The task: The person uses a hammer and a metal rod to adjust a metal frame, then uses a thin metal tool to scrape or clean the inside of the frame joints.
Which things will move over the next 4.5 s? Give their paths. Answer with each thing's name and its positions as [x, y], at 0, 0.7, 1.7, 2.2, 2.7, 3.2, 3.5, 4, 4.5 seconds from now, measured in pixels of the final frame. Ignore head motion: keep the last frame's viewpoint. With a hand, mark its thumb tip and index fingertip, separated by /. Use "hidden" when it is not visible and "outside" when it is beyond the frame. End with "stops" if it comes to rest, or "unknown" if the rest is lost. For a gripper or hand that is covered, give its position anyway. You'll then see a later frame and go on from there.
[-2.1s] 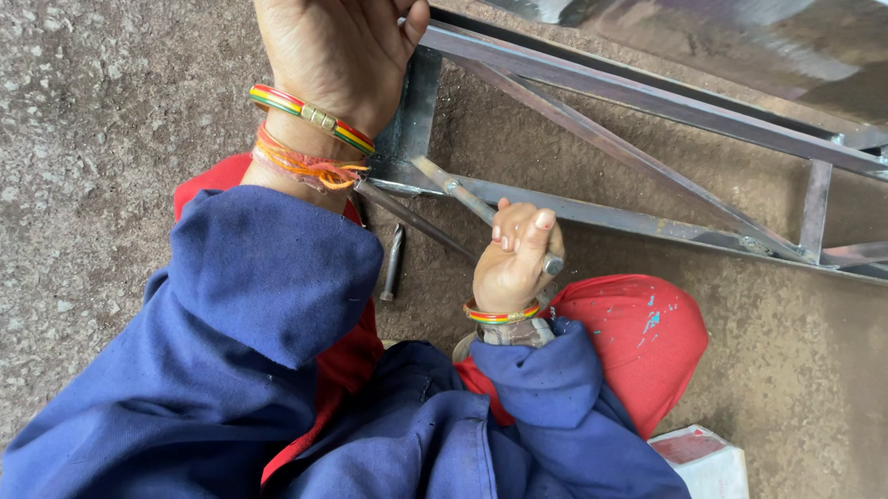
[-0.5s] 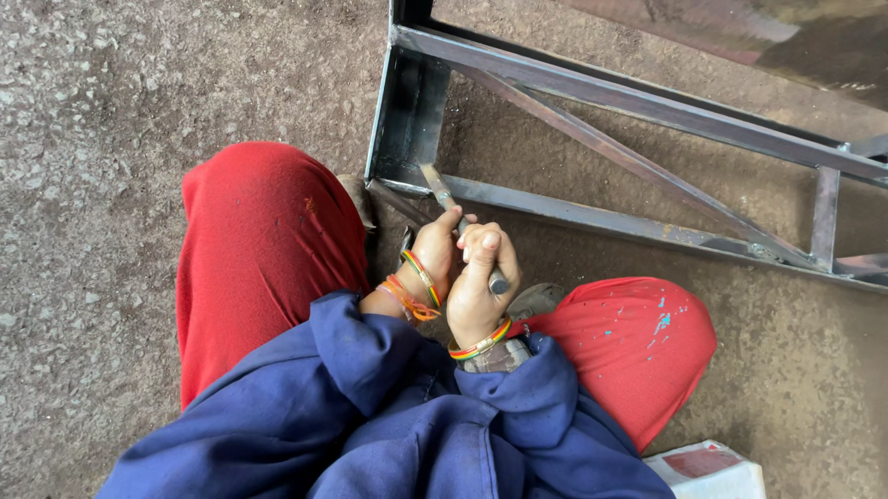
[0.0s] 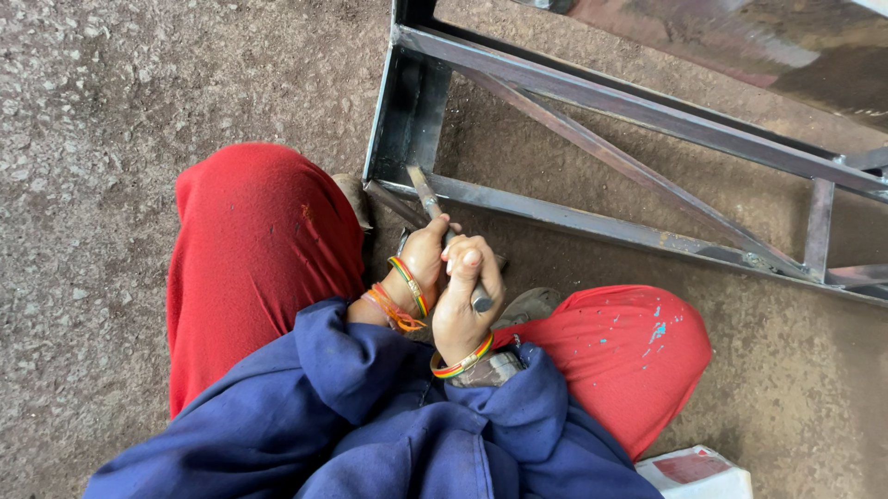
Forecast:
long metal chisel rod: [444, 230] [448, 240] [443, 231] [441, 211] [439, 219] [435, 224] [439, 195] [445, 224] [446, 211]
left hand: [451, 206]/[463, 224] [445, 221]/[458, 236] [442, 217]/[457, 231] [437, 212]/[453, 225] [436, 208]/[452, 221] [434, 211]/[450, 223] [439, 191]/[453, 204] [453, 223]/[447, 244] [451, 216]/[442, 234]
right hand: [485, 245]/[461, 264] [476, 272]/[453, 280] [461, 258]/[446, 267] [451, 251]/[440, 264] [447, 251]/[438, 258] [444, 251]/[435, 252] [446, 231]/[437, 237] [469, 271]/[459, 259] [461, 272]/[460, 249]

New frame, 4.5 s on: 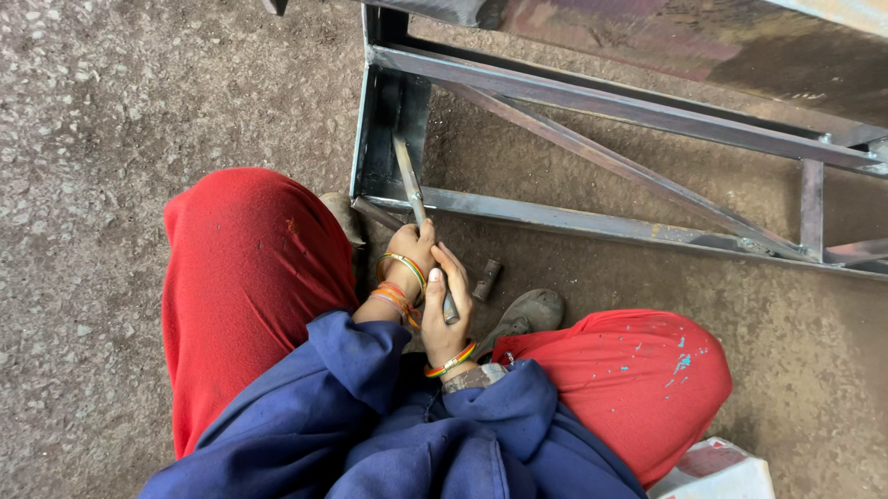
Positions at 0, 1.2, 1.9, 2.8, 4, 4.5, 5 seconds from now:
long metal chisel rod: [422, 222] [420, 226] [419, 219] [410, 210] [400, 220] [409, 219] [409, 223]
rusty metal hammer: [487, 280] [487, 280] [487, 280] [513, 277] [495, 332] [480, 352] [484, 383]
left hand: [431, 225]/[426, 244] [442, 274]/[447, 230] [443, 255]/[452, 238] [420, 248]/[440, 238] [412, 238]/[428, 230] [421, 243]/[434, 235] [417, 250]/[432, 239]
right hand: [437, 280]/[435, 258] [435, 277]/[450, 247] [444, 260]/[432, 264] [533, 259]/[514, 264] [496, 344]/[526, 334] [489, 358]/[521, 340] [492, 358]/[519, 346]

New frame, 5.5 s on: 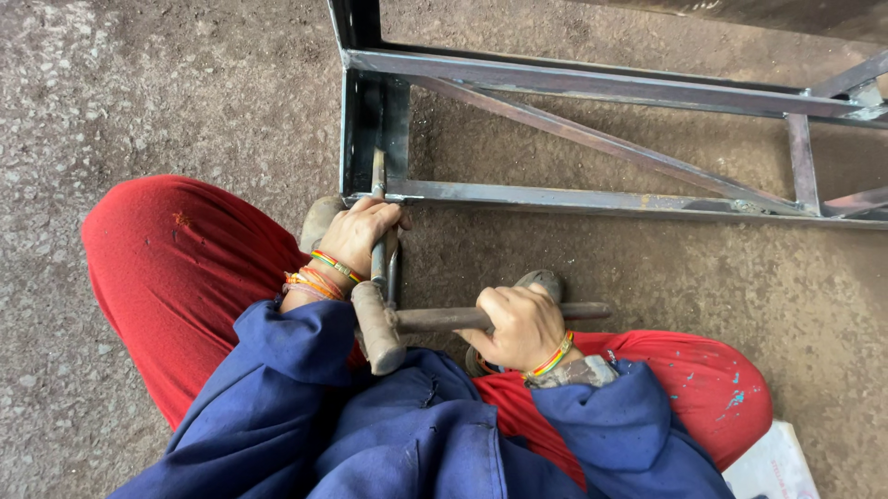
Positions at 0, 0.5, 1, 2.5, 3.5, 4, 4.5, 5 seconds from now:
long metal chisel rod: [379, 219] [386, 214] [386, 221] [401, 179] [391, 163] [407, 199] [403, 166] [404, 166]
rusty metal hammer: [451, 319] [462, 362] [460, 328] [467, 291] [475, 266] [485, 257] [489, 253] [497, 245]
left hand: [394, 233]/[403, 225] [397, 239]/[404, 232] [396, 249]/[407, 239] [423, 188]/[426, 180] [422, 166]/[403, 183] [444, 214]/[417, 226] [437, 172]/[407, 183] [436, 174]/[410, 185]
right hand: [463, 331]/[491, 317] [465, 342]/[490, 323] [449, 346]/[488, 326] [456, 327]/[490, 307] [454, 317]/[490, 301] [455, 315]/[496, 298] [465, 309]/[499, 293] [463, 305]/[503, 289]

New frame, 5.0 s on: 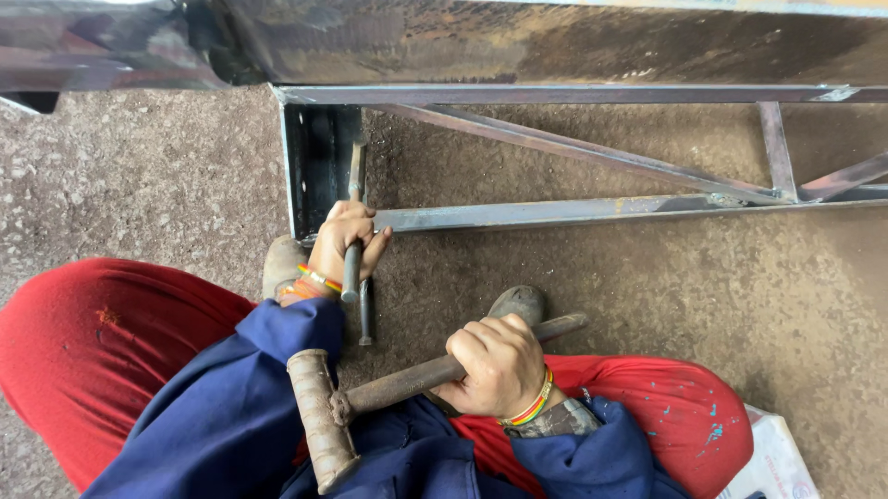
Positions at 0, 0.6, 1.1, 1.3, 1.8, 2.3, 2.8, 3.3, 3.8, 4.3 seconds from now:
long metal chisel rod: [355, 219] [351, 187] [344, 186] [352, 189] [353, 203] [350, 210] [340, 276] [354, 296] [398, 294] [562, 283]
rusty metal hammer: [409, 381] [408, 377] [409, 379] [411, 373] [411, 369] [445, 323] [511, 242] [512, 275] [505, 271] [505, 271]
left hand: [392, 223]/[364, 238] [375, 195]/[360, 209] [372, 200]/[357, 209] [379, 205]/[359, 217] [390, 222]/[365, 235] [389, 232]/[363, 243] [383, 274]/[356, 295] [413, 311]/[387, 320] [443, 324]/[409, 326] [389, 271]/[351, 250]
right hand: [421, 378]/[463, 357] [422, 380]/[462, 358] [419, 377]/[462, 358] [418, 378]/[459, 358] [422, 378]/[457, 358] [437, 338]/[474, 325] [498, 260]/[522, 261] [459, 275]/[465, 262] [410, 260]/[417, 252] [553, 258]/[541, 259]

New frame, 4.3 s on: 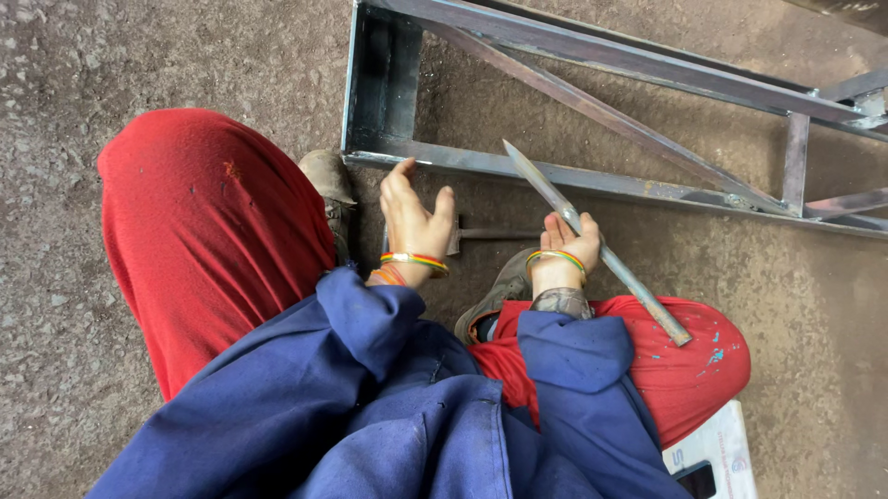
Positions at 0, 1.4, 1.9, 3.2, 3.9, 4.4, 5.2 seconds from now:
long metal chisel rod: [590, 238] [567, 175] [534, 190] stops
short metal drill-bit punch: hidden [402, 204] [446, 176] hidden hidden hidden [415, 143]
left hand: [447, 191]/[410, 161] [438, 205]/[434, 210] [464, 190]/[472, 197] outside outside outside outside
right hand: [588, 213]/[572, 213] [561, 223]/[546, 225] [462, 193]/[459, 180] [408, 120]/[415, 123] [395, 128]/[402, 125] [406, 126]/[415, 126] [417, 132]/[425, 133]

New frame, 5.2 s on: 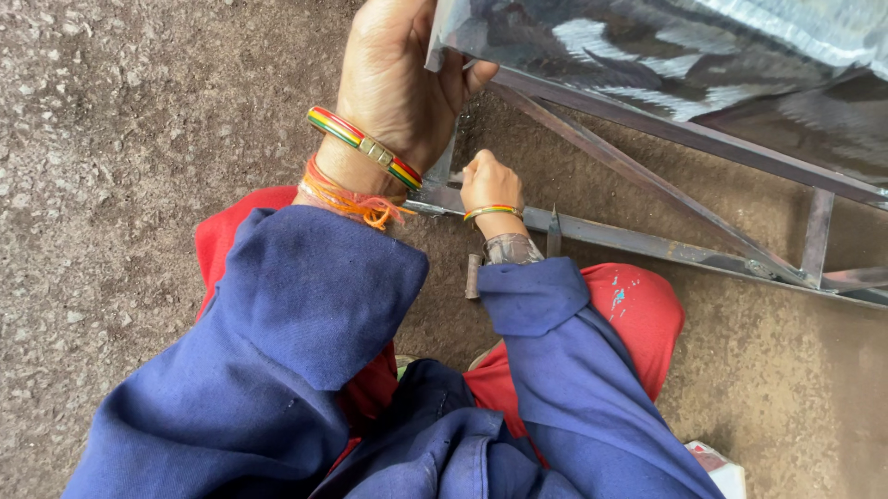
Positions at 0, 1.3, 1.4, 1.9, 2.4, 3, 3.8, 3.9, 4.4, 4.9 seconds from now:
long metal chisel rod: [554, 238] [554, 238] [554, 238] [554, 238] [554, 238] [523, 271] [627, 300] [616, 285] [608, 304] [608, 304]
short metal drill-bit punch: [457, 177] [413, 177] [407, 184] [412, 176] [415, 173] [419, 170] [407, 166] [408, 163] [409, 164] [419, 165]
left hand: outside outside outside/[440, 0] [444, 94]/[443, 94] [413, 191]/[410, 179] [418, 186]/[406, 171] [410, 186]/[392, 170] [408, 185]/[391, 170] [414, 183]/[393, 169] [426, 182]/[406, 168]
right hand: [460, 168]/[468, 169] [419, 166]/[429, 172] [415, 168]/[426, 174] [421, 161]/[432, 158] [425, 155]/[444, 144] [526, 305]/[540, 305] [589, 330]/[602, 331] [593, 324]/[607, 322] [551, 293]/[562, 277] [521, 277]/[520, 272]

